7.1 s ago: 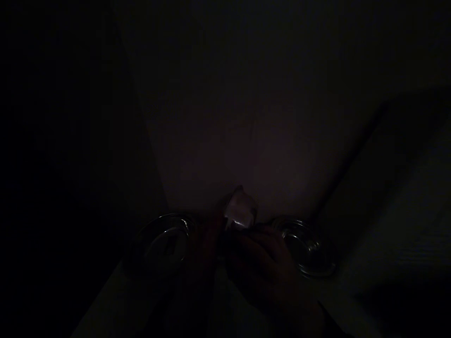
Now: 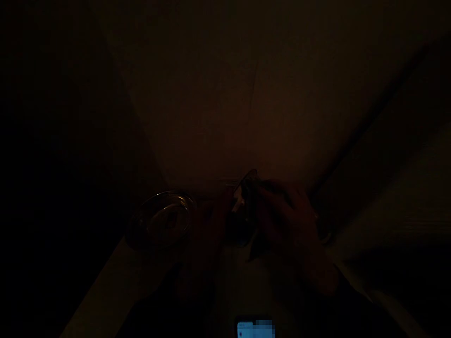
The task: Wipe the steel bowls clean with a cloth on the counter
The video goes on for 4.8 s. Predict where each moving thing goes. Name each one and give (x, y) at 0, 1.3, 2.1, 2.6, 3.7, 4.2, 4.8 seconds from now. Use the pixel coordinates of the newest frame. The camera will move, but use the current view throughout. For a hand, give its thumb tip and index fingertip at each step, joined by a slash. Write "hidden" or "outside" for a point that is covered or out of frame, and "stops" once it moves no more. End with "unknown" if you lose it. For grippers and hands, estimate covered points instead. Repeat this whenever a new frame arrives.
small steel bowl: (245, 207) (244, 219) (243, 208) (237, 200) (238, 193) (230, 194) (231, 187)
dark cloth: (258, 215) (259, 214) (250, 208) (270, 204) (251, 214) (237, 214) (233, 222)
left hand: (232, 187)/(238, 207) (228, 187)/(234, 211) (228, 186)/(231, 202) (221, 192)/(227, 203) (218, 187)/(227, 196) unknown
right hand: (257, 207)/(251, 189) (262, 209)/(252, 193) (245, 221)/(240, 198) (279, 199)/(274, 171) (253, 216)/(251, 190) (236, 225)/(231, 200) (245, 220)/(236, 202)

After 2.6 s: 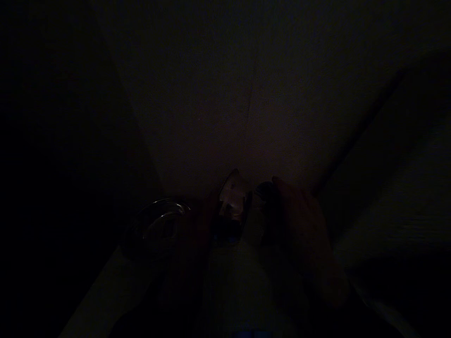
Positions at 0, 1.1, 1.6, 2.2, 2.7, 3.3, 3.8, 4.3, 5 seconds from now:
small steel bowl: (233, 207) (234, 200) (225, 201) (227, 194) (237, 197) (237, 198) (239, 197) (243, 202) (243, 213)
dark cloth: (265, 211) (247, 221) (233, 221) (229, 229) (233, 229) (237, 224) (238, 229) (233, 230) (239, 238)
right hand: (274, 205)/(268, 179) (248, 223)/(245, 197) (231, 233)/(227, 207) (240, 227)/(231, 209) (240, 229)/(231, 206) (244, 230)/(243, 197) (245, 231)/(239, 204) (241, 232)/(236, 204) (246, 225)/(244, 201)

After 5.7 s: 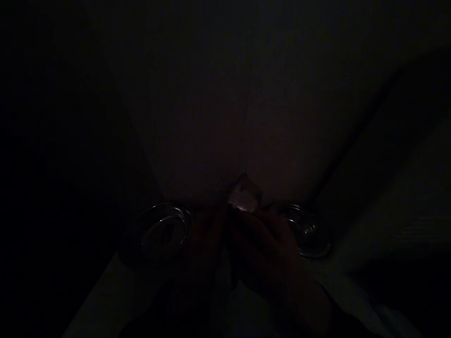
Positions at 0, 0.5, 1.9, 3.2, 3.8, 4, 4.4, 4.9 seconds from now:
small steel bowl: (244, 207) (240, 207) (245, 213) (248, 205) (244, 195) (248, 195) (256, 205) (243, 217)
dark cloth: (238, 237) (235, 238) (242, 245) (242, 243) (237, 240) (237, 238) (245, 238) (237, 240)
left hand: (222, 205)/(227, 208) (230, 218)/(227, 208) (223, 211)/(228, 212) (218, 206)/(222, 203) (226, 216)/(221, 207) (225, 224)/(221, 216) (233, 220)/(235, 214) (227, 209)/(236, 210)
right hand: (235, 241)/(228, 221) (240, 239)/(233, 218) (245, 237)/(239, 218) (239, 257)/(234, 240) (249, 252)/(238, 234) (250, 251)/(237, 235) (251, 243)/(242, 230) (239, 237)/(237, 210)

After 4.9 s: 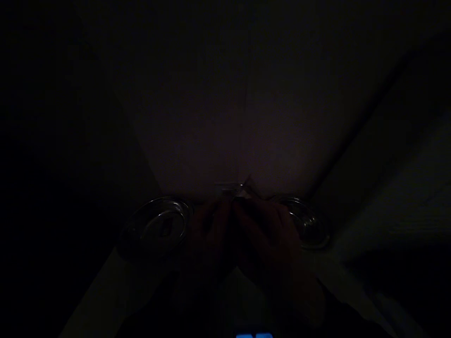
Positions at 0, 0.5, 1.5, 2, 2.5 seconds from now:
dark cloth: (238, 232) (238, 234) (248, 231) (256, 234) (242, 234)
left hand: (228, 200)/(236, 202) (227, 201)/(233, 204) (217, 200)/(220, 200) (219, 194)/(226, 203) (226, 197)/(232, 209)
right hand: (239, 229)/(237, 202) (244, 227)/(237, 205) (257, 222)/(252, 197) (262, 217)/(258, 194) (251, 227)/(244, 208)

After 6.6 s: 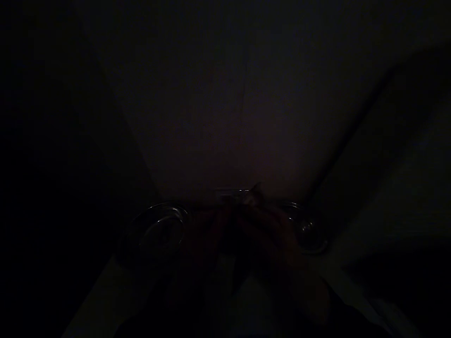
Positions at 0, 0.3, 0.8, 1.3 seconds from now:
small steel bowl: (245, 216) (244, 221) (241, 228) (244, 226)
dark cloth: (244, 244) (249, 245) (261, 242) (271, 236)
left hand: (229, 207)/(236, 221) (233, 209)/(240, 223) (232, 210)/(235, 232) (228, 209)/(233, 225)
right hand: (249, 232)/(236, 215) (251, 228)/(240, 210) (269, 209)/(258, 195) (276, 199)/(266, 193)

